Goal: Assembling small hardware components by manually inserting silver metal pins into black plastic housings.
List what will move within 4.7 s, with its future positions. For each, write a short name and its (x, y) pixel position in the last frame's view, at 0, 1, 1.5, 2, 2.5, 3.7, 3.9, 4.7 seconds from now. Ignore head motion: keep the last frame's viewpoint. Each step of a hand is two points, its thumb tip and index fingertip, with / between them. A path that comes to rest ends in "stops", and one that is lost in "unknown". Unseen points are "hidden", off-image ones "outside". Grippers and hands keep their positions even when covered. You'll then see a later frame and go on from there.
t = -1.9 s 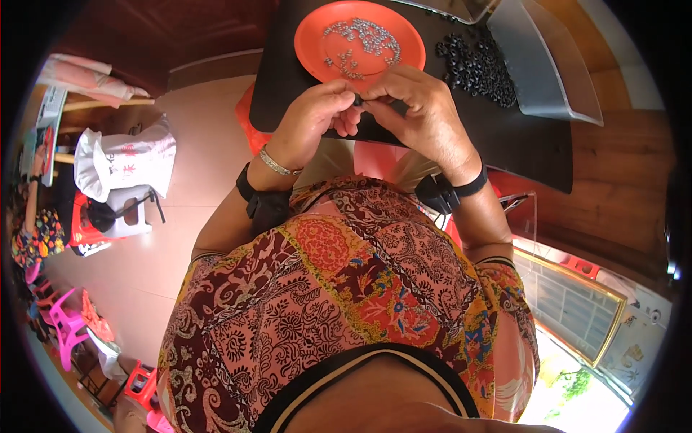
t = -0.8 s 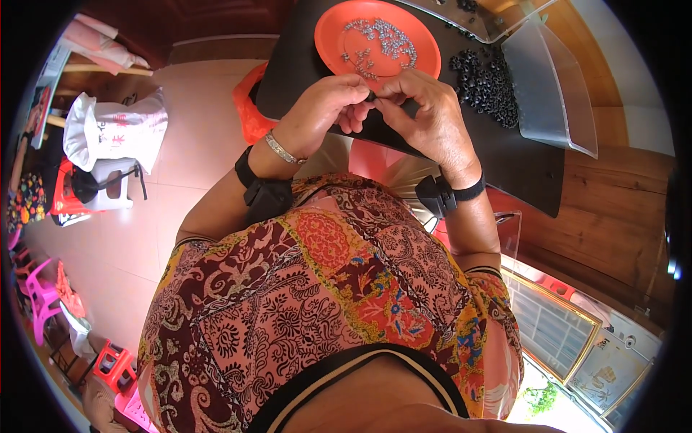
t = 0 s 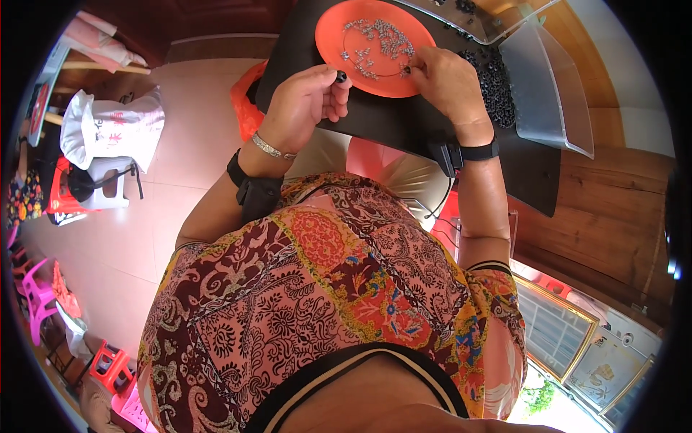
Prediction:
black plastic housing: (342, 77) (339, 79) (340, 80) (341, 78) (374, 81) (382, 95) (381, 99) (363, 98)
left hand: (330, 71)/(346, 86) (326, 74)/(343, 87) (327, 74)/(343, 87) (329, 72)/(344, 86) (361, 72)/(382, 87) (365, 86)/(382, 99) (367, 90)/(386, 102) (350, 90)/(367, 106)
right hand: (416, 69)/(419, 64) (394, 52)/(388, 45) (378, 58)/(378, 54) (387, 57)/(389, 49) (385, 81)/(386, 73) (383, 105)/(391, 91) (383, 109)/(392, 95) (406, 70)/(407, 63)

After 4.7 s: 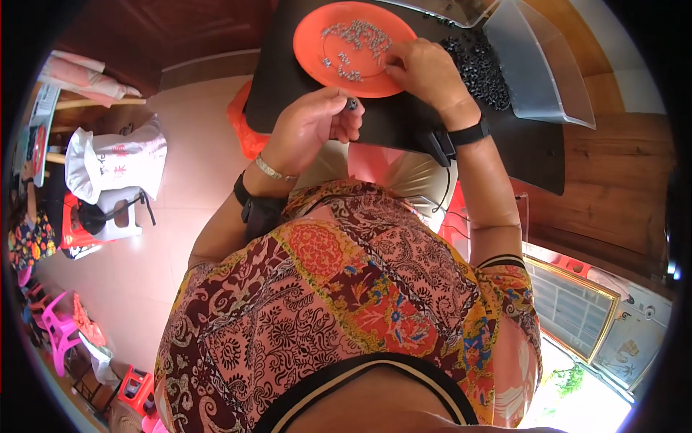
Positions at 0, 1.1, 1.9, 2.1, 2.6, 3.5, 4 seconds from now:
black plastic housing: (351, 104) (373, 95) (379, 96) (376, 95) (373, 89) (375, 91) (379, 98)
left hand: (337, 98)/(356, 111) (359, 87)/(383, 95) (364, 87)/(388, 94) (363, 87)/(387, 92) (357, 83)/(378, 84) (361, 84)/(381, 84) (364, 88)/(387, 93)
right hand: (393, 68)/(392, 62) (385, 96)/(385, 83) (389, 98)/(388, 85) (387, 96)/(386, 81) (384, 98)/(382, 77) (374, 102)/(384, 82) (379, 106)/(385, 90)

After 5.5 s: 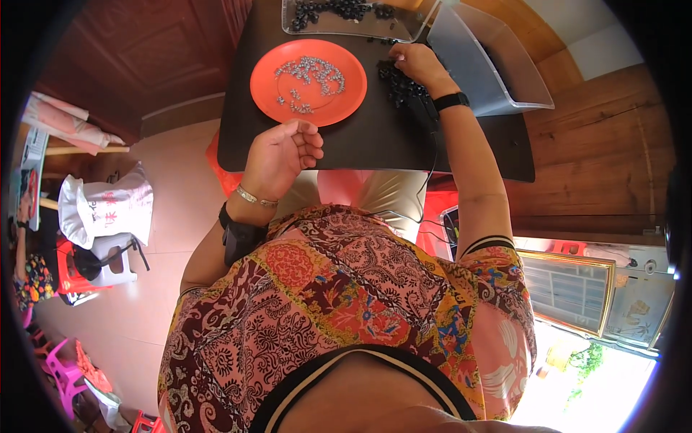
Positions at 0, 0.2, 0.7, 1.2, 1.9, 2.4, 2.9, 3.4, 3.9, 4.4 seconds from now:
black plastic housing: hidden hidden (395, 56) (338, 114) (324, 123) (323, 122) (327, 123) (290, 101) (262, 101) (281, 116)
left hand: (294, 122)/(309, 131) (296, 122)/(310, 132) (297, 119)/(314, 129) (319, 110)/(341, 113) (310, 117)/(329, 115) (311, 118)/(328, 116) (312, 120)/(331, 120) (279, 98)/(296, 105) (254, 103)/(267, 106) (273, 115)/(284, 116)
right hand: (399, 62)/(393, 54) (400, 63)/(398, 54) (402, 64)/(400, 55) (346, 123)/(340, 101) (328, 135)/(326, 115) (327, 132)/(325, 115) (325, 135)/(325, 117) (371, 106)/(373, 95) (376, 96)/(378, 91) (401, 111)/(403, 107)

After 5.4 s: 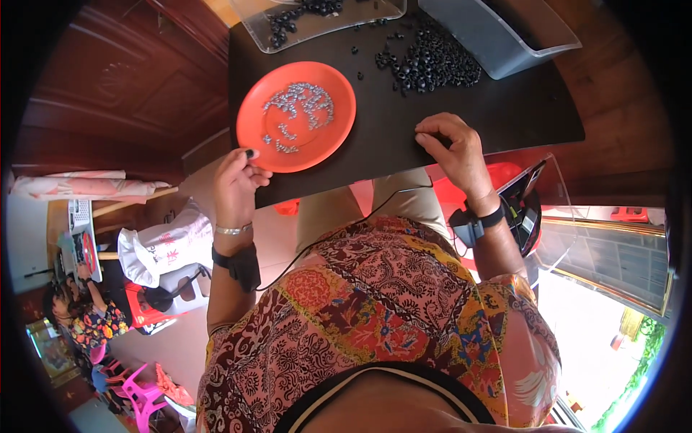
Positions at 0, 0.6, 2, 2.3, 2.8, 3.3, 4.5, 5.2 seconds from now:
black plastic housing: (250, 154) (247, 167) (271, 136) (301, 133) (305, 132) (309, 132) (307, 143) (310, 133)
small black plastic cap: hidden hidden hidden (367, 76) (367, 76) (367, 76) (367, 76) (351, 82)
small silver metal pin: hidden hidden hidden hidden hidden (312, 123) (308, 142) (310, 132)
left hand: (242, 153)/(253, 150) (238, 168)/(250, 164) (258, 140)/(281, 136) (283, 131)/(308, 124) (290, 137)/(316, 129) (291, 134)/(313, 134) (289, 144)/(311, 148) (291, 134)/(314, 140)
right hand: (426, 135)/(426, 127) (368, 82)/(365, 75) (278, 92)/(270, 86) (301, 124)/(292, 120) (312, 139)/(304, 133) (322, 121)/(314, 116) (373, 59)/(375, 53) (352, 81)/(343, 79)

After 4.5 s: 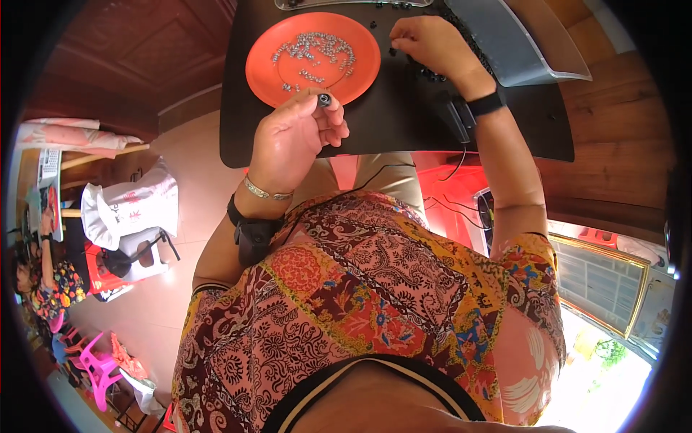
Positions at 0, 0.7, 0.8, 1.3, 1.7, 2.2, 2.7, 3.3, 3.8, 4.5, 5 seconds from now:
black plastic housing: (323, 100) (329, 90) (336, 85) (341, 88) (344, 91) (345, 89) (345, 92) (344, 96) (341, 101) (350, 102) (344, 105)
small black plastic cap: (393, 51) (379, 51) (371, 63) (345, 84) (348, 88) (348, 85) (346, 85) (346, 88) (349, 92) (352, 97) (365, 92)
small silver metal pin: (324, 99) (330, 89) (338, 84) hidden hidden hidden hidden hidden hidden hidden (345, 105)
left hand: (305, 97)/(327, 106) (308, 87)/(332, 98) (318, 82)/(342, 93) (326, 86)/(349, 86) (327, 87)/(346, 86) (329, 86)/(352, 86) (325, 85)/(349, 87) (322, 86)/(351, 88) (328, 95)/(349, 93) (330, 99)/(352, 103) (324, 99)/(352, 108)
right hand: (397, 37)/(399, 33) (385, 49)/(373, 46) (376, 65)/(366, 55) (346, 97)/(345, 77) (345, 104)/(347, 79) (348, 100)/(350, 81) (344, 107)/(349, 80) (345, 108)/(349, 83) (341, 111)/(345, 92) (348, 114)/(354, 93) (373, 94)/(364, 86)

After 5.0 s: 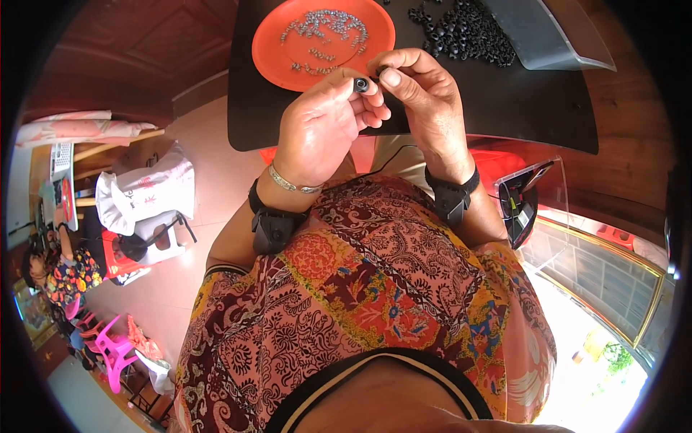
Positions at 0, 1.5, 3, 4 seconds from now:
black plastic housing: (360, 84) hidden (283, 41) hidden
small black plastic cap: (383, 70) (342, 47) (349, 36) (350, 28)
left hand: (339, 78)/(369, 87) (314, 25)/(314, 32) (267, 39)/(287, 45) (310, 38)/(320, 39)
right hand: (391, 73)/(381, 64) (342, 26)/(320, 36) (354, 35)/(330, 26) (340, 34)/(333, 9)

